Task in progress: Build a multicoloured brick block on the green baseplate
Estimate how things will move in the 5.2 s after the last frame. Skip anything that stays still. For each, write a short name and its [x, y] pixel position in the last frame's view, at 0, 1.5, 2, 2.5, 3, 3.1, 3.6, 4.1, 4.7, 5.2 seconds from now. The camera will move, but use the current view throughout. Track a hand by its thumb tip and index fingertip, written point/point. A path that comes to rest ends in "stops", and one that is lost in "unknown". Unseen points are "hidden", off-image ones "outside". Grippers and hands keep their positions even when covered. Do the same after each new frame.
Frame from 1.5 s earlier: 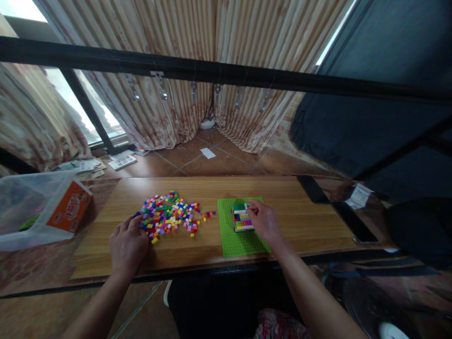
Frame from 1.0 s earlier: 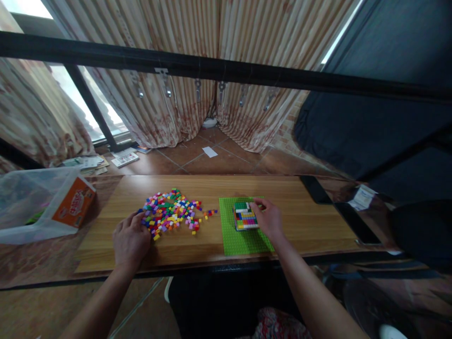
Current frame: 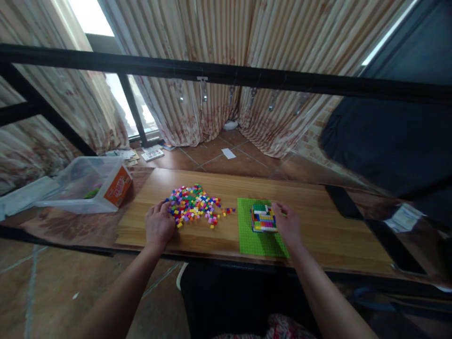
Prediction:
pile of multicoloured bricks: [194, 205] [194, 205] [194, 205] [194, 205] [194, 205] [194, 205] [194, 205] [194, 205] [195, 212] [204, 223]
small pale brick: hidden [218, 206] [278, 214] [268, 209] stops
left hand: [168, 211]/[171, 203] [167, 213]/[171, 203] [168, 210]/[171, 202] [168, 210]/[170, 202] [168, 210]/[170, 203] [168, 210]/[170, 203] [168, 211]/[171, 202] [165, 212]/[172, 205] [185, 191]/[188, 187] [198, 194]/[204, 196]
right hand: [272, 204]/[269, 204] [220, 208]/[217, 210] [278, 215]/[274, 212] [270, 213]/[267, 208] [273, 209]/[271, 207] [272, 208]/[271, 206] [269, 208]/[269, 206] [240, 207]/[238, 201] [189, 192]/[186, 187] [199, 198]/[194, 193]

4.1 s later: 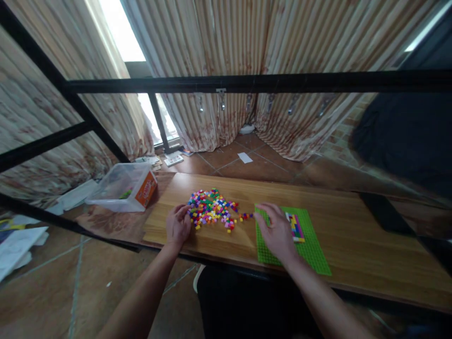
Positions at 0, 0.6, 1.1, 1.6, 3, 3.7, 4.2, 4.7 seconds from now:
pile of multicoloured bricks: [210, 208] [212, 214] [222, 226] [222, 218] stops
left hand: [185, 213]/[191, 207] [203, 194]/[206, 190] [215, 197]/[221, 199] [190, 210]/[194, 202] [203, 219]/[200, 211] [208, 221]/[206, 213] stops
right hand: [258, 212]/[256, 205] [207, 195]/[204, 190] [216, 201]/[212, 196] [242, 208]/[240, 202] [237, 234]/[234, 232] [240, 235]/[237, 235] [239, 237]/[234, 233] [237, 236]/[234, 236]

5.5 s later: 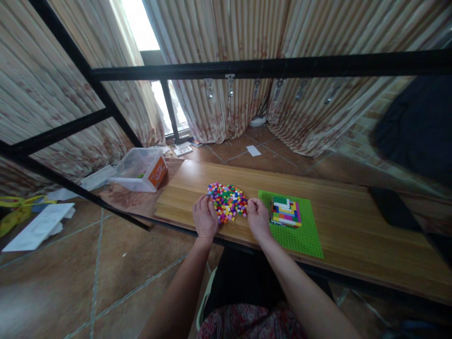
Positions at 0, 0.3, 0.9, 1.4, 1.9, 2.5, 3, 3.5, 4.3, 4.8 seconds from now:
small yellow brick: hidden hidden [245, 198] [240, 200] [266, 199] [291, 199] stops
small coloured brick: hidden hidden hidden hidden hidden hidden hidden hidden [247, 215] [273, 217]
right hand: [250, 201]/[247, 204] [250, 198]/[248, 200] [247, 200]/[241, 196] [240, 201]/[235, 203] [267, 200]/[262, 199] [291, 197]/[288, 198] [288, 198]/[287, 199] [297, 195]/[296, 193] [249, 215]/[245, 218] [275, 216]/[272, 215]

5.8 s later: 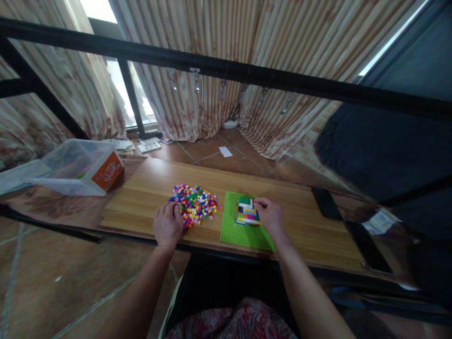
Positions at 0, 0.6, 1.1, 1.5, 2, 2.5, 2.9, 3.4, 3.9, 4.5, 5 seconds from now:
small pink brick: hidden hidden hidden hidden hidden [209, 219] [212, 214] [217, 211] [259, 205] stops
right hand: [255, 203]/[252, 203] [256, 201]/[255, 202] [253, 199]/[252, 200] [252, 199]/[251, 201] [246, 205]/[243, 204] [210, 218]/[210, 218] [214, 217]/[212, 216] [221, 212]/[218, 212] [261, 206]/[256, 204] [256, 204]/[252, 206] [257, 203]/[255, 205]

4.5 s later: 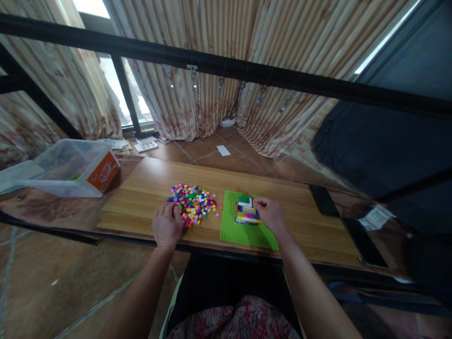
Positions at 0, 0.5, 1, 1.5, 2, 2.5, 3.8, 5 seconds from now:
small red brick: hidden hidden hidden hidden hidden [214, 202] [213, 203] [257, 198]
right hand: [255, 202]/[251, 204] [256, 202]/[254, 203] [253, 200]/[254, 200] [252, 200]/[252, 201] [242, 202]/[238, 201] [218, 204]/[215, 204] [214, 207]/[212, 207] [261, 201]/[255, 195]

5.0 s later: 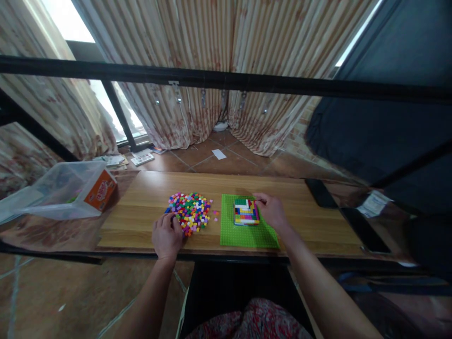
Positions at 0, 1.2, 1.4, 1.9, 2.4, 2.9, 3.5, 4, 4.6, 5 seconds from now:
right hand: [257, 201]/[252, 197] [251, 199]/[248, 193] [251, 200]/[248, 193] [251, 201]/[247, 194] [233, 204]/[230, 204] [209, 213]/[204, 213] [206, 214]/[207, 213] [207, 208]/[205, 210] [209, 210]/[207, 215] [212, 209]/[211, 209]

